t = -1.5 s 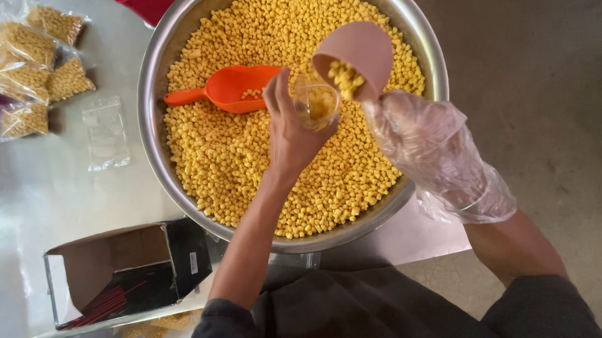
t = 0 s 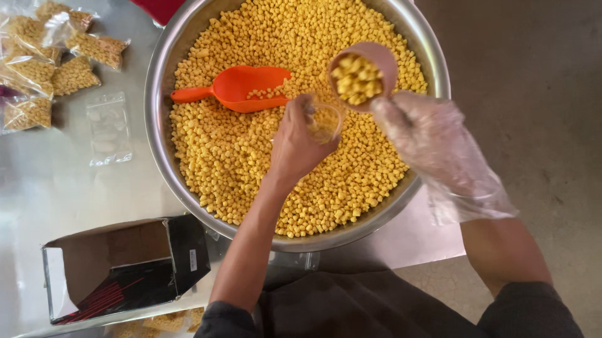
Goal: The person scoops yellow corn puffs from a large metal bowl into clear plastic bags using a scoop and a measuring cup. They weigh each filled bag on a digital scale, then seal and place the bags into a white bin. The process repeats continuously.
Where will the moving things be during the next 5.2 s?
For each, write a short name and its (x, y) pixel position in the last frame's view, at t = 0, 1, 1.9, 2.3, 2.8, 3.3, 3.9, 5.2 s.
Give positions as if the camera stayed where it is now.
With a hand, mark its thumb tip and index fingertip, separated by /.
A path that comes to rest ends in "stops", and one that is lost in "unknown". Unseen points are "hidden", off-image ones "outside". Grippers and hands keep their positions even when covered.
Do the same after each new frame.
small brown measuring cup: (362, 75) (352, 72) (330, 112) stops
clear plastic bag of corn puffs: (323, 122) (328, 112) (312, 154) (326, 187) (320, 204) (326, 179) (266, 199) (135, 230)
left hand: (337, 138)/(304, 95) (347, 129)/(309, 87) (342, 168)/(284, 129) (333, 203)/(312, 149) (308, 172)/(321, 175) (327, 193)/(318, 150) (242, 210)/(243, 206) (178, 337)/(184, 337)
right hand: (378, 107)/(387, 130) (368, 117)/(376, 116) (337, 186)/(341, 138) (348, 171)/(336, 151) (346, 157)/(344, 139) (333, 200)/(325, 164) (251, 202)/(255, 195) (122, 226)/(129, 210)

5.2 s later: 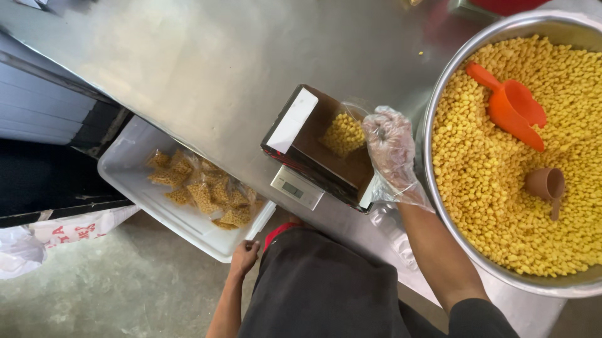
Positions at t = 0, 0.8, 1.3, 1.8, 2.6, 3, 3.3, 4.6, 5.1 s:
clear plastic bag of corn puffs: (344, 131) (348, 133) (348, 133) (348, 132) (440, 260) (484, 277) (485, 281) (487, 269) (498, 269)
left hand: (265, 230)/(259, 233) (258, 221)/(256, 220) (267, 224)/(265, 228) (274, 181)/(266, 182) (452, 233)/(446, 227) (549, 278)/(541, 267) (548, 283)/(538, 271) (536, 263)/(538, 255) (550, 265)/(546, 256)
right hand: (362, 124)/(370, 117) (470, 201)/(482, 201) (412, 159)/(424, 152) (370, 121)/(378, 108) (549, 281)/(545, 264) (576, 299)/(567, 284) (571, 303)/(565, 294) (557, 283)/(565, 276) (578, 287)/(580, 284)

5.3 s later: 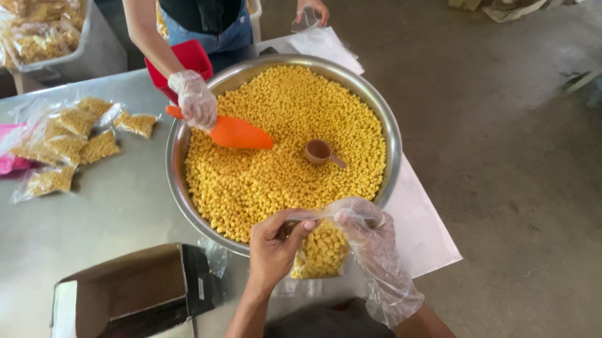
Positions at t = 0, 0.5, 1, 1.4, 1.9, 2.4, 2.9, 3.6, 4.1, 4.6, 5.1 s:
clear plastic bag of corn puffs: (320, 246) (317, 248) (316, 248) (318, 245) (317, 238) (318, 248) (323, 252) (329, 259) (326, 258) (331, 257) (338, 264)
left hand: (312, 224)/(310, 215) (309, 222)/(308, 215) (309, 222)/(304, 219) (302, 222)/(305, 218) (313, 220)/(308, 217) (306, 227)/(307, 222) (318, 234)/(313, 226) (311, 237)/(311, 228) (307, 228)/(303, 222) (324, 234)/(321, 228) (322, 251)/(326, 239)
right hand: (338, 218)/(337, 215) (339, 218)/(338, 211) (335, 222)/(336, 214) (335, 220)/(335, 217) (337, 222)/(340, 213) (351, 224)/(355, 213) (351, 230)/(356, 217) (357, 222)/(359, 215) (350, 220)/(350, 217) (340, 232)/(344, 225) (358, 242)/(356, 238)

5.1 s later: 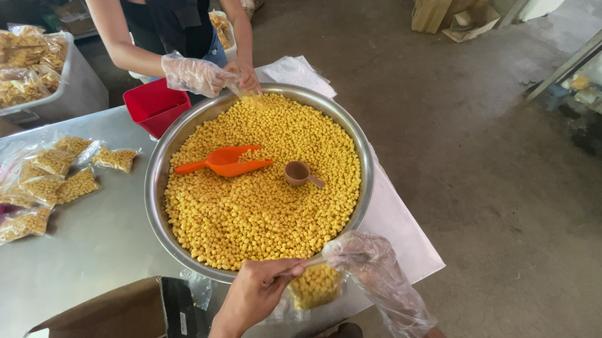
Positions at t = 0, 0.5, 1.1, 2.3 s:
clear plastic bag of corn puffs: (315, 283) (313, 308) outside hidden
left hand: (298, 271)/(302, 259) (291, 280)/(295, 270) outside outside
right hand: (333, 259)/(331, 255) (315, 265)/(312, 260) outside outside

